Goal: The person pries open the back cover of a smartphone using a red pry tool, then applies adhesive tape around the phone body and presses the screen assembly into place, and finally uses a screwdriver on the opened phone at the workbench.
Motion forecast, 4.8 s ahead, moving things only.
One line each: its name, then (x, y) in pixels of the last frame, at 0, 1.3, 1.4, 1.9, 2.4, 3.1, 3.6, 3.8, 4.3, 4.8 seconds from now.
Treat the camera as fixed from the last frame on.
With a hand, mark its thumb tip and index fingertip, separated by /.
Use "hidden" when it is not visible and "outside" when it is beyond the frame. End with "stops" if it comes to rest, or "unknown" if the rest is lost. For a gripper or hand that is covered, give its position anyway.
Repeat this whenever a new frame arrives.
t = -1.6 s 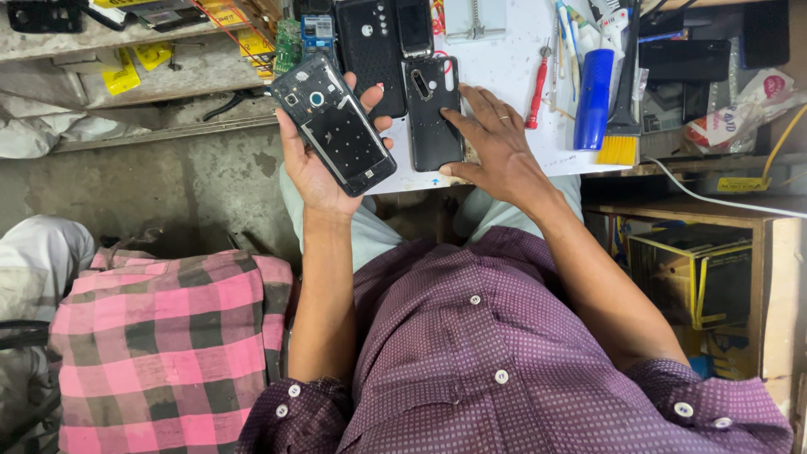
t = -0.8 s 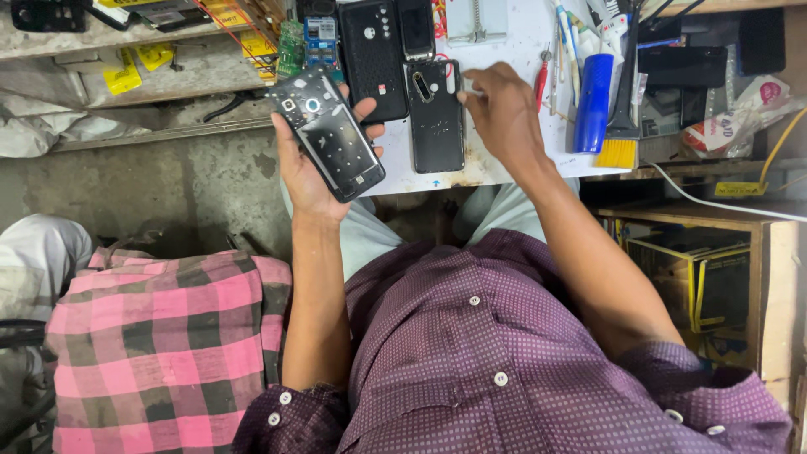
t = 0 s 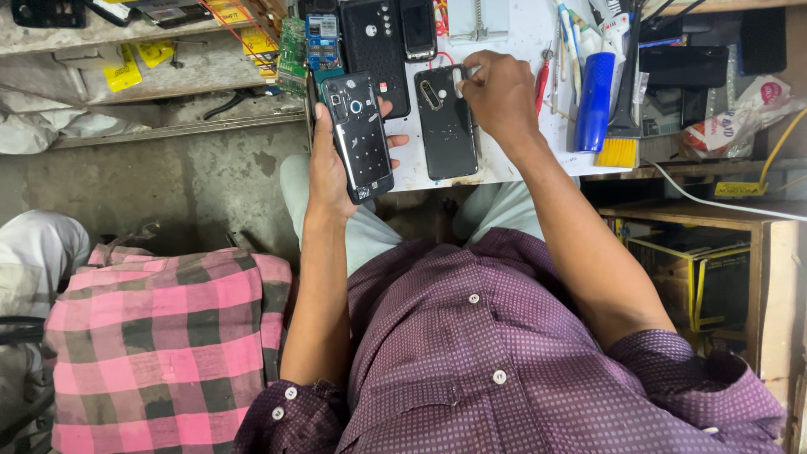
teal-edged smartphone: (357, 136) (330, 174) (334, 176) (341, 169) (342, 167) (340, 160) (345, 150) (367, 129) (435, 97) (458, 106)
black phone back cover: (446, 122) (402, 77) (394, 80) (385, 89) (381, 93) (380, 91) (380, 87) (389, 73) stops
left hand: (312, 97)/(379, 85) (279, 153)/(344, 127) (282, 154)/(347, 128) (287, 144)/(354, 120) (287, 141)/(354, 116) (284, 135)/(355, 114) (283, 130)/(364, 104) (310, 101)/(389, 78) (396, 72)/(461, 71) (449, 69)/(455, 50)
right hand: (455, 76)/(461, 56) (417, 31)/(419, 4) (409, 33)/(410, 6) (395, 42)/(393, 20) (402, 67)/(395, 50) (413, 125)/(401, 95) (413, 154)/(404, 108) (434, 131)/(429, 108) (443, 167)/(475, 92) (469, 151)/(469, 92)

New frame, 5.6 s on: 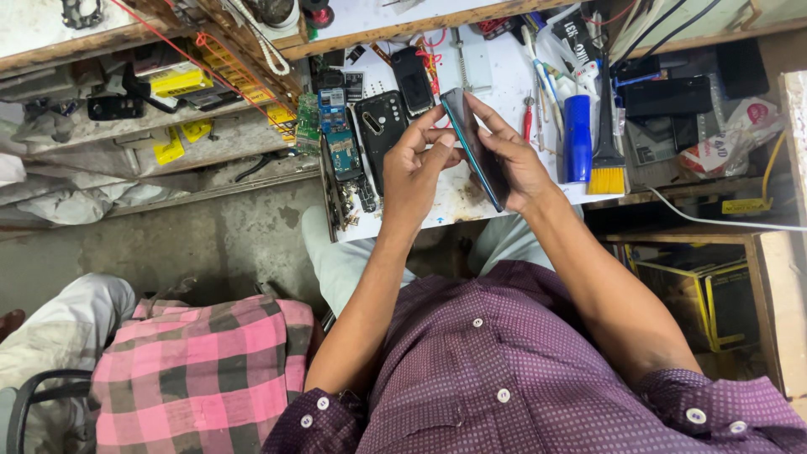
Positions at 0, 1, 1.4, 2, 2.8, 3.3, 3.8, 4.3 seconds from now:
teal-edged smartphone: (475, 149) (474, 164) (473, 166) (475, 168) (476, 170) (473, 157) (465, 141) (466, 134)
left hand: (448, 138)/(441, 108) (427, 151)/(440, 145) (428, 154)/(438, 147) (435, 163)/(440, 154) (447, 169)/(447, 170) (465, 181)/(466, 184) (470, 185)/(469, 187) (469, 183)/(467, 177)
right hand: (475, 124)/(456, 86) (475, 145)/(460, 104) (473, 148)/(457, 107) (473, 152)/(460, 108) (473, 154)/(464, 108) (471, 140)/(467, 91) (464, 122)/(461, 72) (466, 111)/(470, 62)

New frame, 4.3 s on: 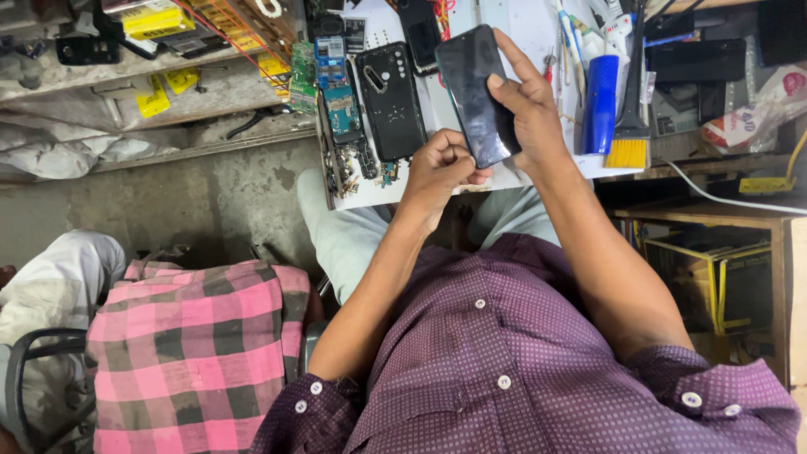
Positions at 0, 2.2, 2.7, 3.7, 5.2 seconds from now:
teal-edged smartphone: (479, 97) (461, 126) stops
roll of clear tape: hidden hidden (468, 122) (487, 127) (487, 109)
left hand: (477, 152)/(475, 145) (425, 162)/(416, 161) (480, 164)/(451, 66) (465, 147)/(460, 111) (451, 128)/(446, 121)
right hand: (480, 71)/(487, 14) outside (493, 129)/(469, 138) (528, 115)/(503, 116) (474, 152)/(480, 114)

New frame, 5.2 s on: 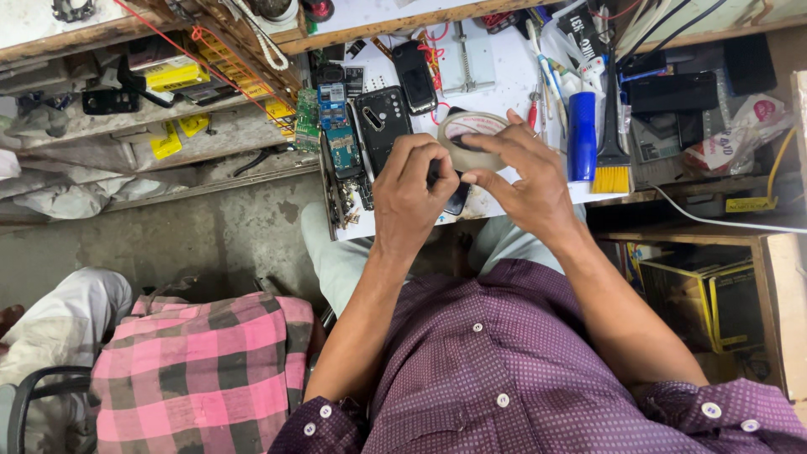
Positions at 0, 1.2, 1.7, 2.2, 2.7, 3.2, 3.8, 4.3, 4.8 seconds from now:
teal-edged smartphone: (455, 192) (455, 192) (455, 192) (455, 192) (455, 192) (458, 153) (483, 148) (491, 146) (485, 149)
roll of clear tape: (477, 141) (571, 217) (595, 191) (621, 163) (540, 65) (533, 69) stops
left hand: (444, 159)/(439, 153) (458, 308)/(451, 298) unknown
right hand: (467, 180)/(471, 146) (542, 257)/(569, 233) (568, 286)/(592, 260) (576, 215)/(592, 192) (523, 110)/(532, 73) (463, 192)/(478, 106) (483, 171)/(506, 101) (506, 148)/(520, 133) (509, 156)/(516, 140)

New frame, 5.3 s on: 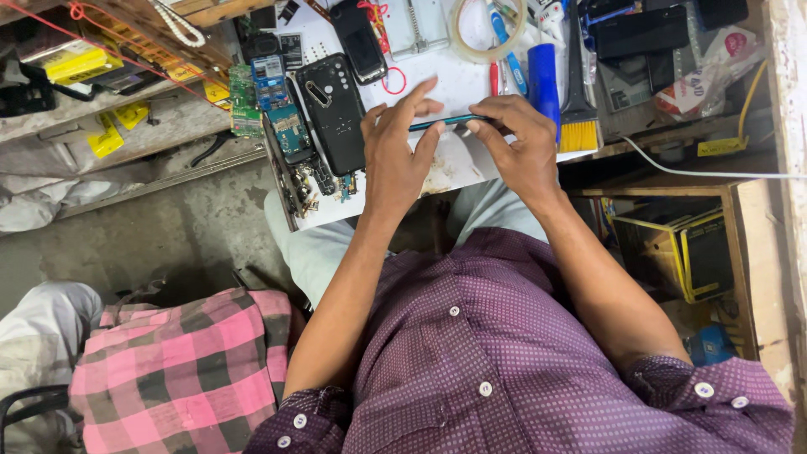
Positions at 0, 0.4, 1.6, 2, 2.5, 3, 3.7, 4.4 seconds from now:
left hand: (442, 127)/(434, 84) (437, 119)/(436, 117) (441, 113)/(434, 110) (440, 112)/(434, 110) (440, 114)/(435, 111) (440, 113)/(435, 110) (441, 110)/(435, 106) (422, 115)/(417, 111)
right hand: (472, 124)/(475, 107) (470, 125)/(474, 109) (468, 125)/(473, 109) (467, 126)/(475, 107) (469, 128)/(467, 114) (471, 131)/(460, 120) (481, 129)/(449, 126) (462, 135)/(434, 129)

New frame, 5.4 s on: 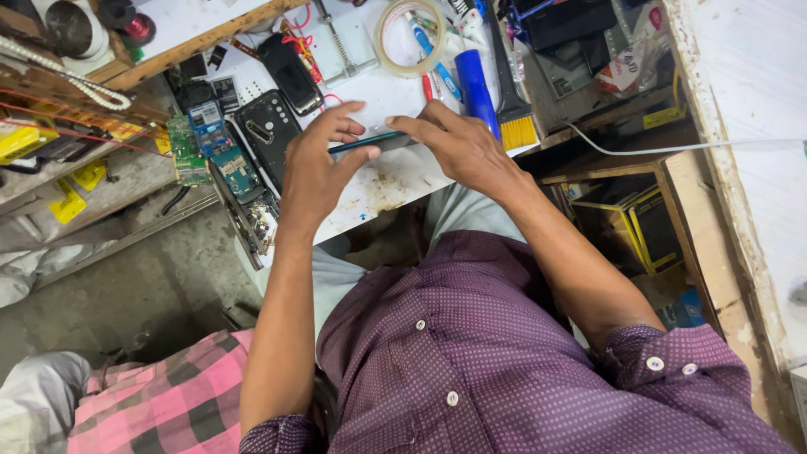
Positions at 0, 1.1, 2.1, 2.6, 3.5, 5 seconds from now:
teal-edged smartphone: (371, 143) (385, 138) (388, 149) (354, 171) stops
roll of clear tape: (411, 37) (411, 37) (405, 61) (383, 99) (398, 100) (422, 135)
left hand: (378, 152)/(362, 107) (379, 146)/(365, 130) (397, 158)/(358, 113) (400, 136)/(364, 96) (398, 142)/(391, 137) (385, 173)/(376, 170)
right hand: (432, 137)/(390, 124) (407, 120)/(402, 99) (420, 87)/(424, 68) (416, 138)/(415, 122) (417, 144)/(422, 124) (432, 172)/(440, 150)

